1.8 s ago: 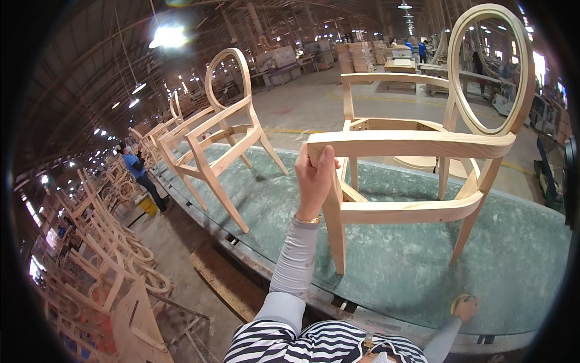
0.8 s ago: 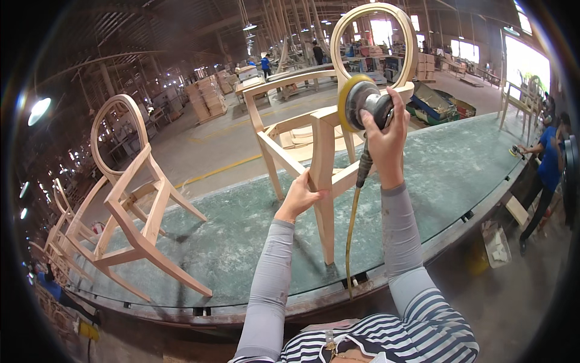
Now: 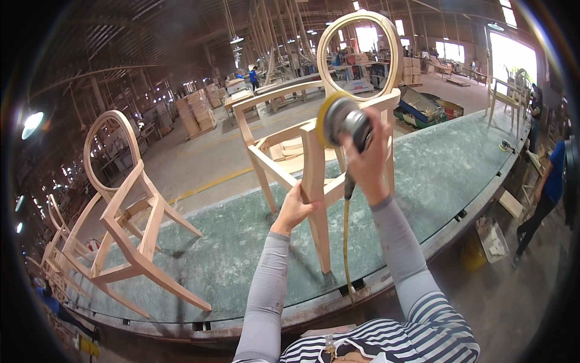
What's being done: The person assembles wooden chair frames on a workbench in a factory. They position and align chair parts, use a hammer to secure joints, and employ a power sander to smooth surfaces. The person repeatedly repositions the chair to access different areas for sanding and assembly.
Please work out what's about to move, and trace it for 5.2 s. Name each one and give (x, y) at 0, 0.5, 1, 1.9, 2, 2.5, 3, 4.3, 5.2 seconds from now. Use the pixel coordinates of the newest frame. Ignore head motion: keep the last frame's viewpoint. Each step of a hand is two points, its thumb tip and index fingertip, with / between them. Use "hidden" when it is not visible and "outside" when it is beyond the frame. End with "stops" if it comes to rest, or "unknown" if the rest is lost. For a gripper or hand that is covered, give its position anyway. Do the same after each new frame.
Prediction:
wooden armchair frame with oval back: (317, 143) (319, 144) (319, 143) (323, 131) (321, 130) (320, 132) (319, 137) stops
power sander with yellow pad: (344, 123) (327, 123) (326, 137) (326, 193) (326, 194) (323, 173) (327, 178) (330, 183) (327, 194)
left hand: (324, 202)/(315, 178) (322, 204)/(314, 179) (322, 204)/(313, 180) (329, 239)/(321, 221) stops
right hand: (347, 134)/(367, 108) (333, 147)/(337, 123) (337, 155)/(334, 136) (328, 217)/(332, 194) (327, 217)/(331, 193) (324, 204)/(333, 174) (326, 201)/(336, 172) (329, 202)/(343, 179) (325, 214)/(334, 190)

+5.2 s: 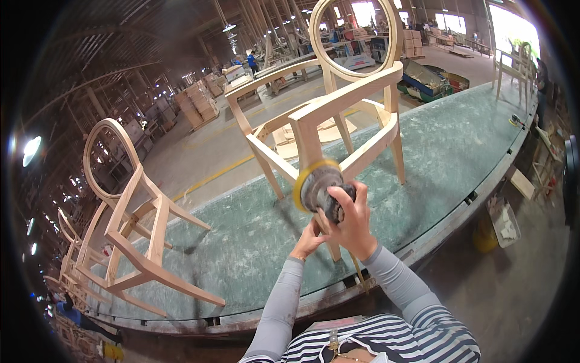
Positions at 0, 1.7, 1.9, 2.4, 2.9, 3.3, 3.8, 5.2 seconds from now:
wooden armchair frame with oval back: (319, 123) (311, 124) (317, 121) (313, 122) (304, 131) (312, 127) (309, 128) (297, 133)
power sander with yellow pad: (323, 189) (315, 117) (317, 181) (309, 176) (325, 98) (362, 87) (365, 102) (398, 81)
left hand: (334, 233)/(328, 213) (330, 242)/(325, 218) (333, 240)/(328, 216) (332, 241)/(326, 217) (331, 242)/(325, 218) (338, 242)/(333, 217) (337, 242)/(331, 216) (280, 189)/(276, 171)
right hand: (323, 209)/(330, 185) (322, 137)/(335, 101) (320, 202)/(331, 179) (320, 196)/(323, 180) (339, 98)/(318, 63) (367, 89)/(347, 58) (368, 113)/(377, 77) (406, 99)/(397, 52)

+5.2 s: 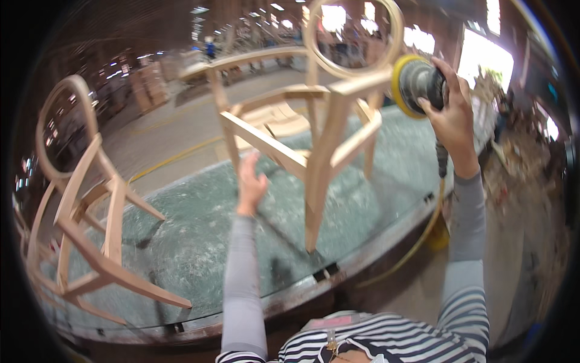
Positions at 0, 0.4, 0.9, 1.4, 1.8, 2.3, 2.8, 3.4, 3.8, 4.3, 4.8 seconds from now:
wooden armchair frame with oval back: (313, 113) (342, 151) (345, 132) (411, 148) (395, 127) (379, 91) (361, 96) (329, 103) (322, 100) stops
power sander with yellow pad: (419, 86) (389, 206) (400, 204) (400, 204) (400, 204) (390, 204) (419, 149) (410, 135) (413, 129) (419, 107) (424, 84)
left hand: (258, 176)/(257, 156) (248, 156)/(252, 140) (255, 157)/(258, 141) (264, 176)/(265, 155) (314, 181)/(306, 168) (317, 184)/(307, 174) (318, 183)/(310, 171) (324, 181)/(315, 169) stops
right hand: (423, 102)/(431, 64) (391, 206)/(393, 189) (375, 201)/(387, 187) (311, 192)/(346, 170) (376, 162)/(387, 152) (386, 204)/(395, 190) (404, 170)/(423, 152) (398, 152)/(415, 133) (406, 147)/(423, 128) (410, 130)/(428, 111) (424, 101)/(436, 82)

